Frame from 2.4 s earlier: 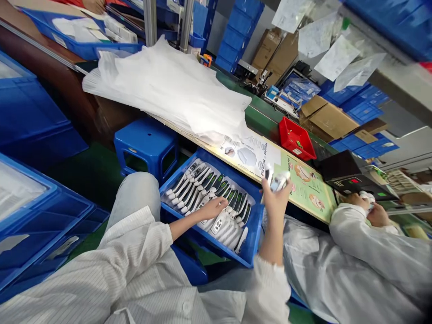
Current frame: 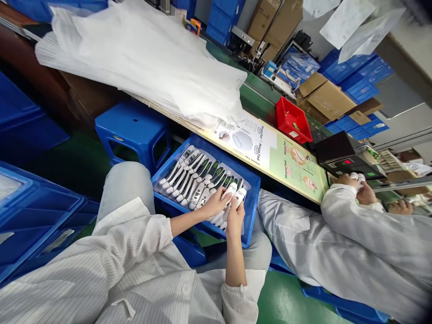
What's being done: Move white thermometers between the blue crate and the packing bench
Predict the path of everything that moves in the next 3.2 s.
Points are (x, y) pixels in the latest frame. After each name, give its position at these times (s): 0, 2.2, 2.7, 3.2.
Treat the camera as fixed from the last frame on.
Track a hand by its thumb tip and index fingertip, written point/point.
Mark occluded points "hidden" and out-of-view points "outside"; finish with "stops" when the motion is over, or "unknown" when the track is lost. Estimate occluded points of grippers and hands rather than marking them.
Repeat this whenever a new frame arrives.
white thermometer: (204, 199) (204, 199) (207, 201) (233, 194)
white thermometer: (196, 195) (196, 195) (205, 188) (211, 182)
right hand: (234, 196)/(233, 193) (208, 203)/(195, 192) (201, 204)/(193, 197) (213, 189)/(212, 189)

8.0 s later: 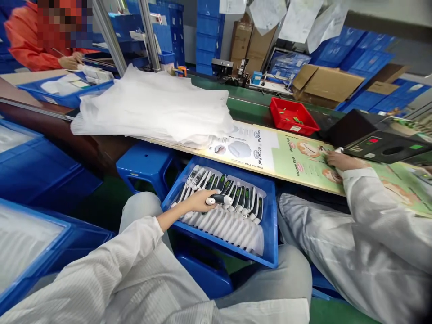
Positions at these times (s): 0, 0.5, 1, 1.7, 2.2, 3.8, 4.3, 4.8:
white thermometer: (219, 199) (215, 189) (213, 193) (222, 199) (228, 202) (320, 148) hidden hidden
white thermometer: hidden (214, 216) (216, 214) (234, 209) (237, 205) hidden hidden hidden
left hand: (216, 204)/(219, 200) (221, 199)/(219, 197) (213, 191)/(218, 204) (221, 195)/(223, 209) (221, 198)/(231, 201) (232, 236)/(228, 236) (193, 220)/(204, 212) (196, 218)/(199, 200)

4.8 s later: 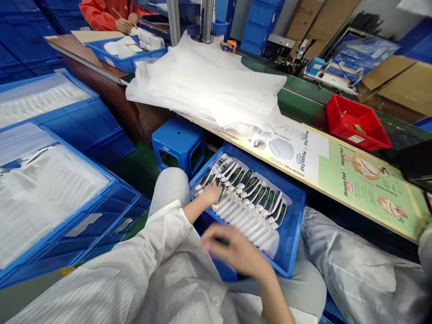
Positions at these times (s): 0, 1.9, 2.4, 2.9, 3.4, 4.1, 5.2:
white thermometer: (219, 190) hidden (307, 157) (322, 160) (393, 190) hidden hidden
white thermometer: hidden hidden (329, 147) (329, 160) (414, 200) hidden hidden
white thermometer: hidden (217, 195) (217, 195) (217, 195) (217, 195) (231, 206) (251, 205)
white thermometer: hidden hidden hidden hidden hidden (274, 217) (260, 216)
left hand: (216, 205)/(221, 189) (263, 215)/(262, 205) (254, 240)/(247, 230) (255, 238)/(248, 227) (247, 227)/(249, 217) (226, 210)/(229, 203) (258, 212)/(256, 202)

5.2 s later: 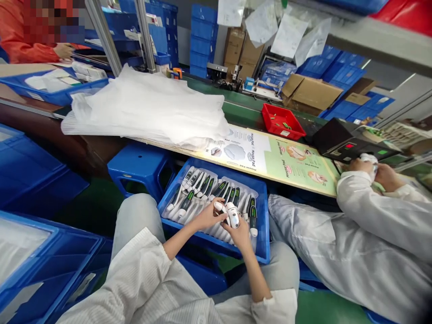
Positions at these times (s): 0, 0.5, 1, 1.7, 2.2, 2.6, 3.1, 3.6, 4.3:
white thermometer: (221, 208) (219, 204) (250, 154) (270, 152) hidden hidden hidden hidden hidden
white thermometer: (232, 215) (225, 201) (254, 146) (276, 151) hidden hidden hidden hidden hidden
white thermometer: (186, 202) (186, 202) (186, 202) (186, 202) (187, 198) (195, 191) (217, 211) (197, 222) (218, 199)
white thermometer: hidden hidden hidden hidden hidden hidden (230, 216) (219, 219) (223, 210)
left hand: (228, 212)/(226, 203) (218, 198)/(219, 194) (216, 227)/(218, 219) (203, 207)/(204, 202) (190, 211)/(186, 193) (197, 201)/(194, 191) (217, 224)/(225, 203) (189, 228)/(193, 220) (222, 205)/(220, 199)
right hand: (222, 220)/(227, 216) (221, 202)/(222, 201) (248, 143)/(254, 145) (268, 152)/(274, 145) unknown

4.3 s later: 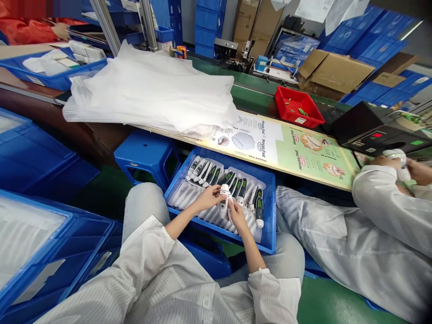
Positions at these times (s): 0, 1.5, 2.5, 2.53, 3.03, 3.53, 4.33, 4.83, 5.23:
white thermometer: (223, 191) (273, 141) hidden hidden hidden hidden hidden hidden hidden
white thermometer: (228, 202) (276, 140) hidden hidden hidden hidden hidden hidden hidden
white thermometer: hidden hidden (252, 195) (251, 195) (254, 194) (228, 209) (225, 193) (223, 189) (226, 195)
white thermometer: hidden hidden hidden hidden hidden (236, 226) (239, 229) (239, 206) (234, 200)
left hand: (228, 197)/(226, 191) (221, 216)/(220, 218) (223, 219)/(222, 216) (223, 219)/(222, 217) (224, 218)/(226, 212) (224, 207)/(230, 200) (229, 190)/(229, 194) (227, 187)/(227, 194) (223, 187)/(236, 193)
right hand: (228, 199)/(224, 202) (274, 147)/(277, 135) (249, 196)/(252, 188) (249, 195)/(253, 187) (249, 199)/(255, 189) (231, 198)/(229, 201) (236, 225)/(241, 232) (238, 204)/(233, 203) (228, 197)/(230, 204)

